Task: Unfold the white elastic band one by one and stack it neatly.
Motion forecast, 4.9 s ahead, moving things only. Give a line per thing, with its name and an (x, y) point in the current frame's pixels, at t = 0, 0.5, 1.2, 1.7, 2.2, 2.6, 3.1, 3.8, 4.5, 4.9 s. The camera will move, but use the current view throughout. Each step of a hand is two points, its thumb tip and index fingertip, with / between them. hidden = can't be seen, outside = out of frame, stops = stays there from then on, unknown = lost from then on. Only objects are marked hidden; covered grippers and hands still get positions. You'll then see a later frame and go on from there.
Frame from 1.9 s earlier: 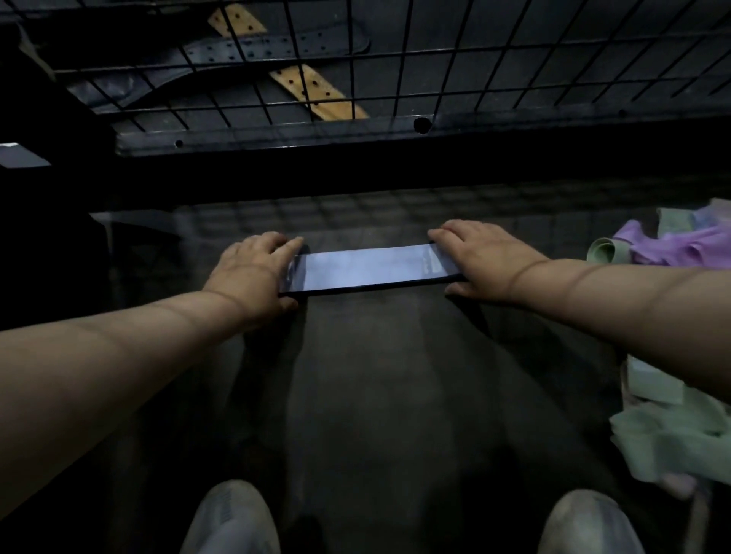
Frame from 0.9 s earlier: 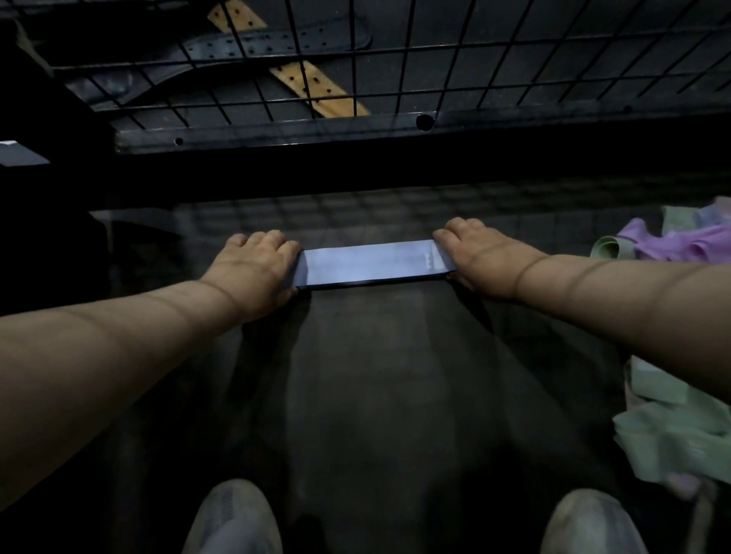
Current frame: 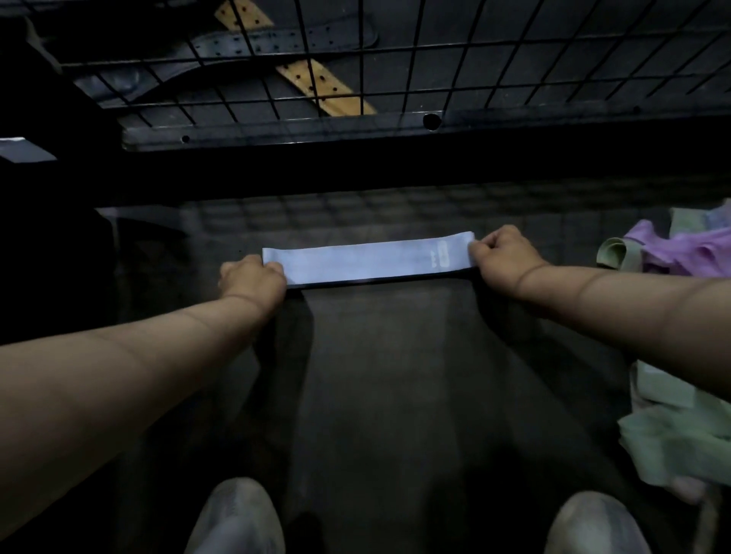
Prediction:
stack of white elastic bands: (370, 260) (373, 259) (392, 257) stops
white elastic band: hidden hidden outside outside outside outside outside outside (625, 225) (630, 231)
left hand: (268, 262)/(264, 265) (267, 249)/(247, 249) (587, 350)/(599, 321) (699, 380)/(683, 356) outside outside outside (652, 298)/(592, 308) (500, 235)/(501, 264) (474, 259)/(510, 252)
right hand: (472, 238)/(480, 246) (479, 231)/(488, 243) (699, 364)/(726, 311) outside outside outside outside outside outside outside

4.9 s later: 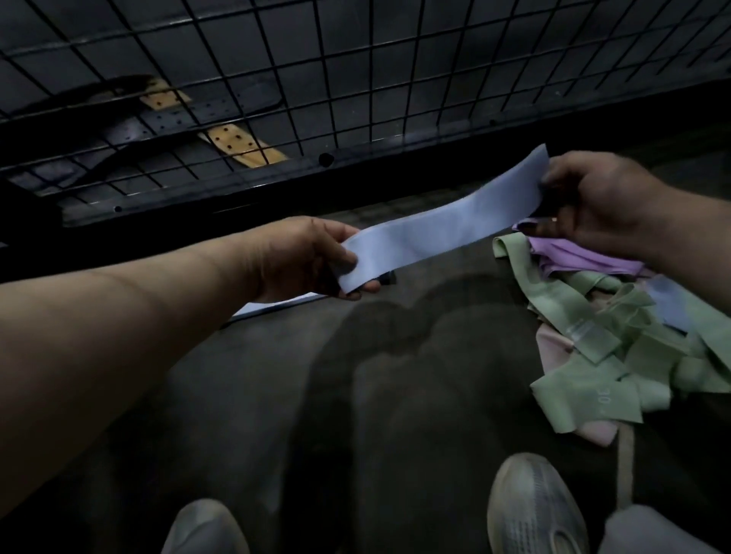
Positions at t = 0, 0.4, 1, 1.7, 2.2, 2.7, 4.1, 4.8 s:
white elastic band: (443, 226) (433, 327) (435, 284) (415, 256) (426, 309) (365, 315) (287, 272) (288, 280)
left hand: (349, 268)/(380, 257) (396, 324)/(415, 312) (399, 238)/(423, 278) (376, 292)/(400, 287) (398, 229)/(392, 240) (276, 279)/(277, 275) (227, 292)/(222, 289) (220, 288)/(217, 285)
right hand: (540, 179)/(533, 175) (491, 309)/(465, 272) (455, 264)/(425, 251) (479, 187)/(435, 192) (399, 251)/(391, 285) (396, 332)/(396, 330) (373, 246)/(378, 247) (374, 260)/(380, 248)

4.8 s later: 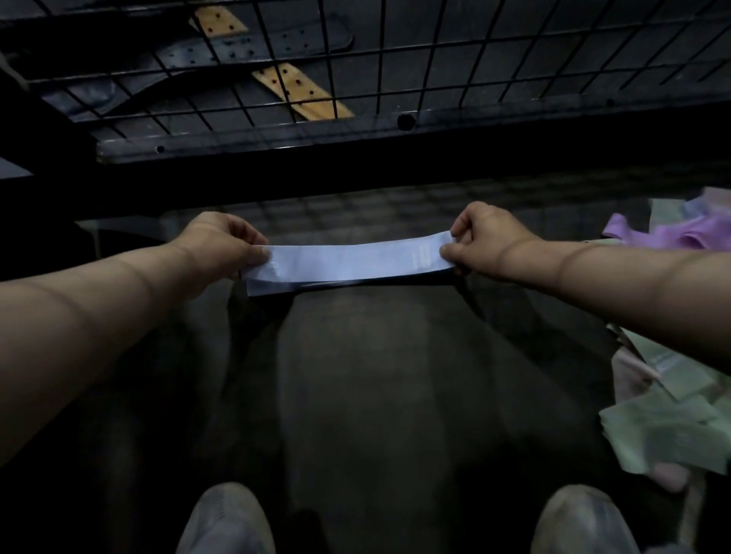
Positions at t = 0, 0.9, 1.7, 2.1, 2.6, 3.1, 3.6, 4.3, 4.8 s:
left hand: (267, 256)/(265, 252) (291, 300)/(286, 235) (262, 255)/(253, 260) (258, 251)/(246, 252) (250, 272)/(251, 277) (294, 288)/(292, 244) (298, 293)/(293, 246) (507, 290)/(497, 266) (672, 345)/(662, 309)
right hand: (444, 248)/(455, 236) (438, 283)/(432, 218) (453, 243)/(458, 255) (446, 240)/(461, 245) (449, 244)/(463, 245) (430, 272)/(420, 222) (430, 278)/(421, 221) (603, 322)/(605, 269) (680, 331)/(673, 306)

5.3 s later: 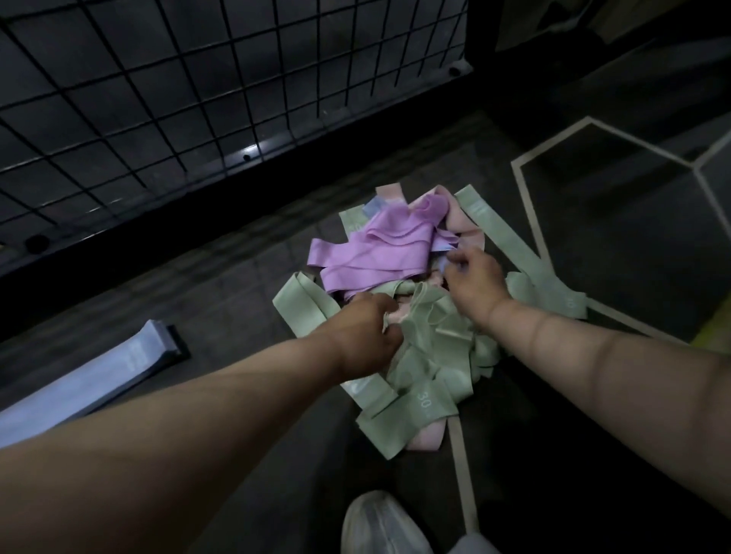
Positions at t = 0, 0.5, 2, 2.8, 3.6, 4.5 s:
white elastic band: (448, 254) (417, 273) (202, 399) (48, 394) (81, 394) (100, 387)
left hand: (398, 323)/(396, 301) (406, 285)/(405, 268) (103, 462)/(84, 476) outside outside outside
right hand: (446, 266)/(448, 257) (404, 270)/(395, 251) (290, 325)/(289, 314) (123, 335)/(125, 326) (132, 347)/(134, 319) (134, 345)/(173, 307)

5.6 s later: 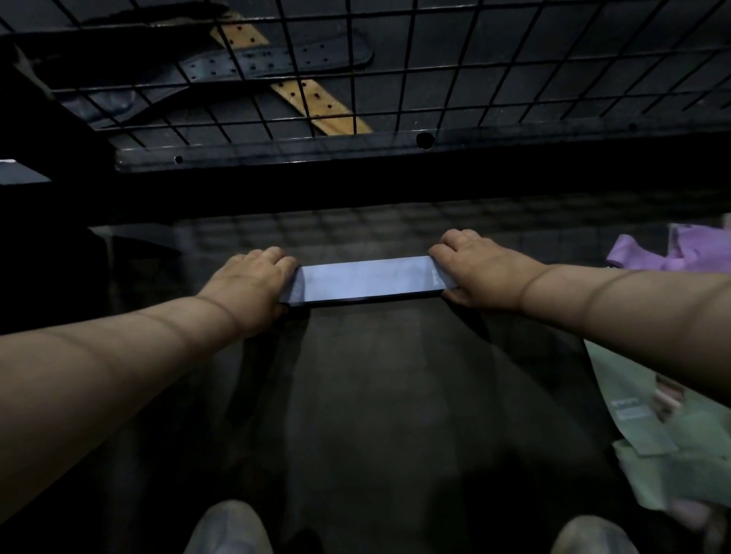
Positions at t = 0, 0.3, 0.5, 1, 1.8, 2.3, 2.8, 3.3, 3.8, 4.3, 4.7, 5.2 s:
white elastic band: (363, 279) (365, 279) (364, 279) (384, 262) stops
pile of green, purple and pink elastic bands: (674, 388) (674, 388) (674, 388) (674, 388) (726, 357) (687, 354) (725, 338) (727, 332) (728, 345) outside outside outside
left hand: (289, 304)/(295, 260) (290, 306)/(295, 259) (289, 307)/(295, 255) (355, 306)/(351, 237) (680, 395)/(665, 293) (729, 294)/(709, 305) outside (714, 388)/(712, 293) (659, 291)/(643, 271) (699, 388)/(710, 341) (702, 233)/(672, 239) (701, 375)/outside
right hand: (440, 291)/(432, 253) (440, 290)/(434, 253) (441, 289)/(433, 252) (543, 284)/(557, 250) (687, 374)/(696, 333) outside outside (722, 387)/(728, 320) outside outside outside outside

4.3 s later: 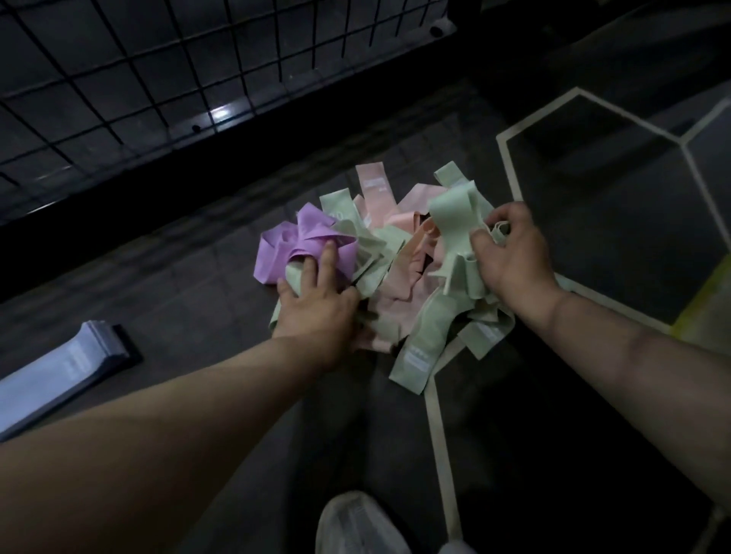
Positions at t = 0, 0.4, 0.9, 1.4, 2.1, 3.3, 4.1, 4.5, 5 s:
stack of white elastic bands: (57, 375) (57, 375) (57, 375) (57, 375) outside outside outside outside outside
white elastic band: (55, 372) (55, 372) (55, 372) (55, 372) (20, 401) (48, 392) hidden hidden hidden
pile of green, purple and pink elastic bands: (397, 265) (386, 262) (384, 259) (366, 262) (279, 255) stops
left hand: (365, 330)/(361, 284) (271, 210)/(269, 220) (347, 325)/(379, 298) (264, 363)/(296, 327) outside outside outside (47, 310)/(49, 350) outside/(6, 359)
right hand: (475, 228)/(487, 221) (473, 233)/(473, 223) (374, 322)/(351, 258) (366, 275)/(377, 238) (38, 352)/(82, 358) outside (95, 322)/(128, 309) (106, 330)/(114, 327) (59, 364)/(121, 328)

